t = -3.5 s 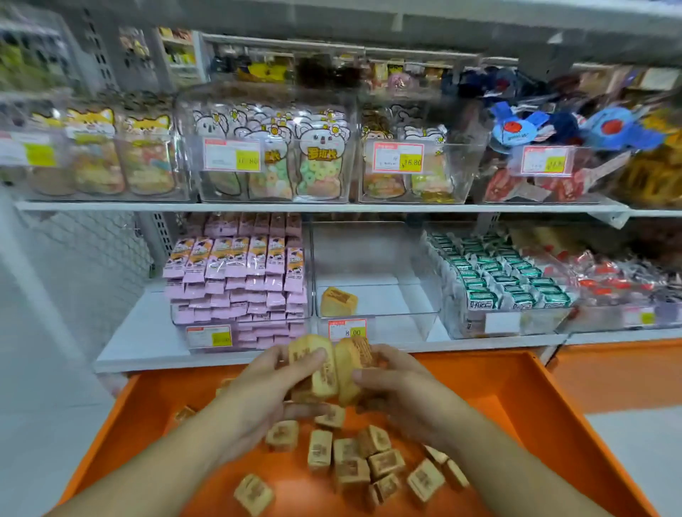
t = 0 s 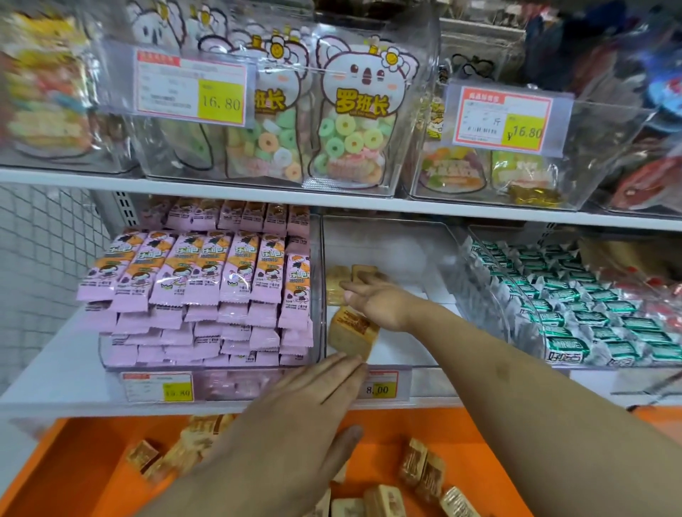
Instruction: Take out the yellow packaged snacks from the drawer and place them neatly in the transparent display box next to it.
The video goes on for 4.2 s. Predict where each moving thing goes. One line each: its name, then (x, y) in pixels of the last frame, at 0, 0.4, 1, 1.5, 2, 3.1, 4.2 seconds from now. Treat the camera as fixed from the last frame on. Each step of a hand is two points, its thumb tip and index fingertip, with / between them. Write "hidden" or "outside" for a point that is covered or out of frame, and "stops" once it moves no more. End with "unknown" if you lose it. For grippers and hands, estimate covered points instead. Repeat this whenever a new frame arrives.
yellow packaged snack: (353, 332) (352, 333) (387, 322) (400, 307) (389, 284) stops
yellow packaged snack: (313, 514) (313, 514) (313, 514) hidden hidden (311, 512) (343, 487)
yellow packaged snack: (385, 501) (385, 501) (385, 501) (385, 501) (385, 501) (377, 504) (397, 449)
left hand: (354, 440)/(353, 398) (354, 450)/(355, 412) (375, 419)/(382, 345) (375, 421)/(377, 345) (371, 416)/(380, 345) outside/(312, 490) (327, 446)/(340, 471)
right hand: (343, 289)/(343, 281) (341, 316)/(348, 300) (392, 316)/(403, 307) (392, 321)/(393, 293) (376, 303)/(380, 275) outside/(363, 475) (433, 497)/(404, 443)

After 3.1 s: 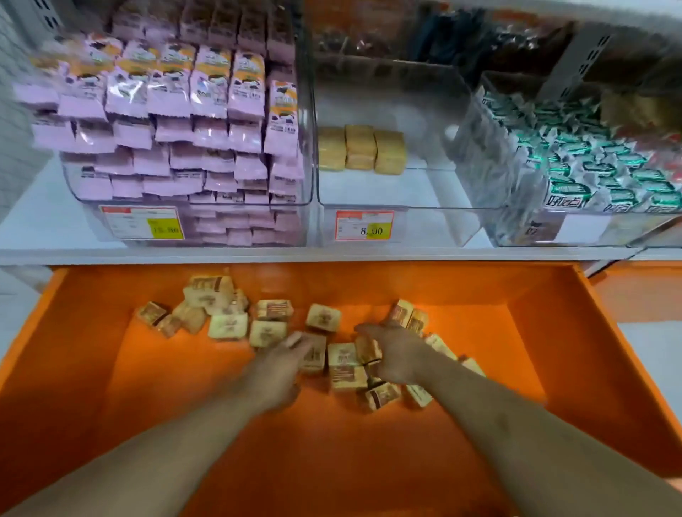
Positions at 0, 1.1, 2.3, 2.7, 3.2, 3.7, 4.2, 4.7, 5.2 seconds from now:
yellow packaged snack: (311, 353) (341, 320) (442, 155) (424, 167) (418, 149) stops
yellow packaged snack: (368, 349) (398, 295) (512, 133) (503, 139) (503, 140) (482, 149) (426, 185) stops
left hand: (296, 379)/(311, 336) (323, 281)/(336, 304) (470, 185)/(444, 149) (438, 183)/(426, 150) (425, 160)/(412, 131) (480, 138)/(475, 132) (425, 175)/(423, 163) (442, 196)/(427, 166) (493, 215)/(493, 193)
right hand: (368, 371)/(356, 324) (421, 312)/(397, 274) (503, 172)/(525, 119) (496, 179)/(515, 125) (496, 179)/(519, 124) (489, 181)/(511, 121) (503, 188)/(511, 128) (507, 197)/(515, 131) (532, 221)/(527, 187)

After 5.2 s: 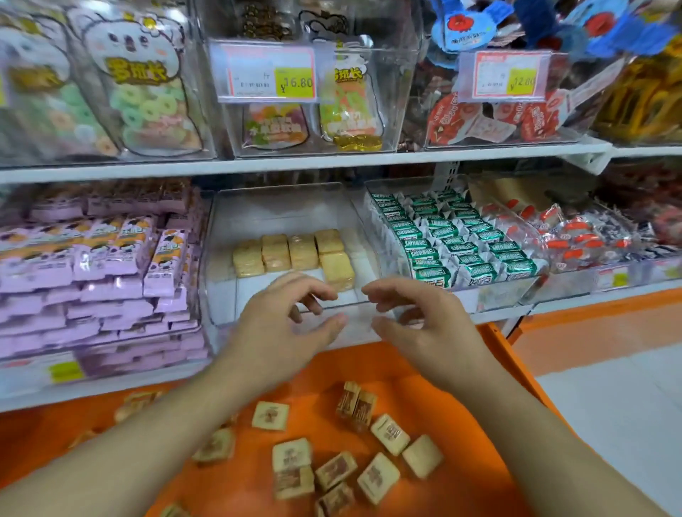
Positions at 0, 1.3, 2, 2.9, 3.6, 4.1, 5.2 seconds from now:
yellow packaged snack: (294, 482) (270, 480) (280, 484) (215, 369) (216, 340) (282, 272) (279, 279)
yellow packaged snack: (364, 410) (364, 410) (355, 423) (306, 357) (296, 339) (337, 278) (308, 281)
left hand: (343, 319)/(338, 301) (273, 487)/(262, 477) (275, 485)/(266, 475) (202, 382)/(213, 361) (263, 364)/(231, 303) (298, 309)/(280, 255) (285, 292)/(284, 298)
right hand: (377, 319)/(364, 292) (364, 440)/(365, 403) (342, 439)/(354, 410) (288, 321)/(264, 358) (267, 407)/(271, 301) (314, 307)/(326, 258) (299, 297)/(306, 289)

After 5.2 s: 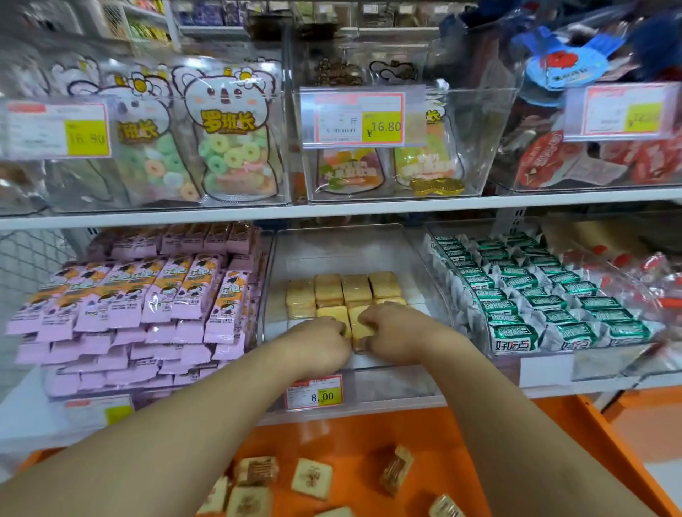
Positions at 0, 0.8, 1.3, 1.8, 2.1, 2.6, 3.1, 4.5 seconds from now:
yellow packaged snack: (362, 324) (361, 310) (360, 327) stops
yellow packaged snack: outside outside outside outside outside outside (230, 476) (223, 411)
yellow packaged snack: (336, 513) (336, 513) (336, 513) outside outside (324, 505) (334, 431) (301, 330)
left hand: (342, 337)/(339, 342) (357, 336)/(353, 332) unknown
right hand: (356, 343)/(363, 334) (355, 333)/(356, 315) outside/(322, 504) outside/(306, 506) outside/(302, 515) (311, 486)/(309, 483) (314, 461)/(307, 413) (292, 358)/(291, 303)

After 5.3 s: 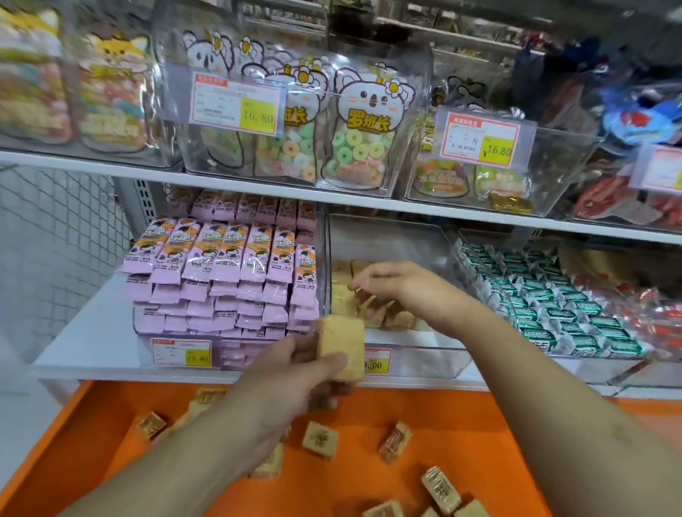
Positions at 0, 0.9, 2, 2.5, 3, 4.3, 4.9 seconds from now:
yellow packaged snack: (341, 348) (349, 327) stops
yellow packaged snack: (267, 460) (267, 460) (267, 460) (267, 460) (269, 471) (305, 446) (336, 406)
yellow packaged snack: (383, 511) (383, 511) (383, 511) (383, 511) outside (349, 442) (387, 402)
left hand: (342, 364)/(334, 351) (333, 370)/(331, 315) (330, 387)/(329, 327) (306, 418)/(313, 371) (283, 505)/(286, 457) (302, 408)/(312, 443) (378, 430)/(372, 399)
right hand: (362, 289)/(355, 293) (346, 328)/(351, 318) (345, 329)/(366, 330) (374, 343)/(382, 337) outside/(363, 502) (374, 488)/(350, 428) (418, 364)/(385, 401)

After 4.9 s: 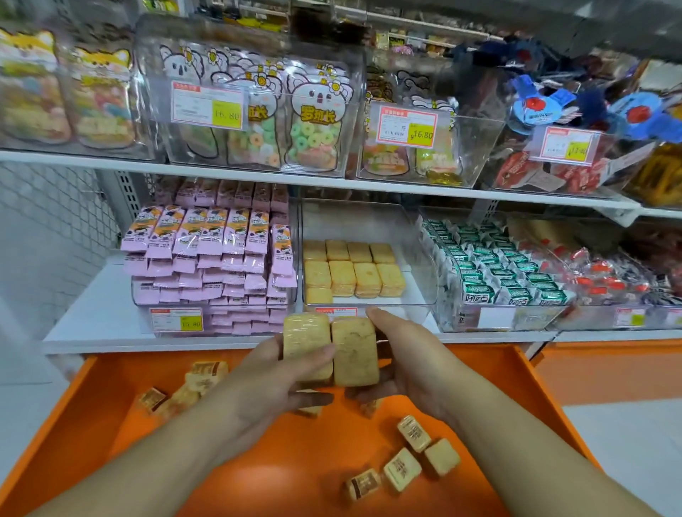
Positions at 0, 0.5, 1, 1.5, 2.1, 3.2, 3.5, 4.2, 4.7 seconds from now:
yellow packaged snack: (308, 348) (323, 328) (356, 269) (346, 282) (347, 290) (345, 297) stops
yellow packaged snack: (355, 351) (361, 341) (389, 276) (370, 279) (369, 289) (368, 297) (368, 300) (374, 304) (374, 304)
left hand: (335, 353)/(334, 337) (351, 352)/(344, 334) (369, 302)/(353, 288) (344, 324)/(343, 280) (348, 334)/(349, 291) (343, 338)/(347, 294) (341, 341)/(346, 297) (356, 415)/(358, 374) (367, 502)/(370, 460)
right hand: (368, 306)/(344, 337) (333, 378)/(337, 287) (361, 304)/(365, 253) (360, 301)/(353, 261) (357, 308)/(354, 279) (356, 311)/(359, 289) (353, 307)/(363, 280) (384, 387)/(387, 372) (399, 436)/(400, 408)

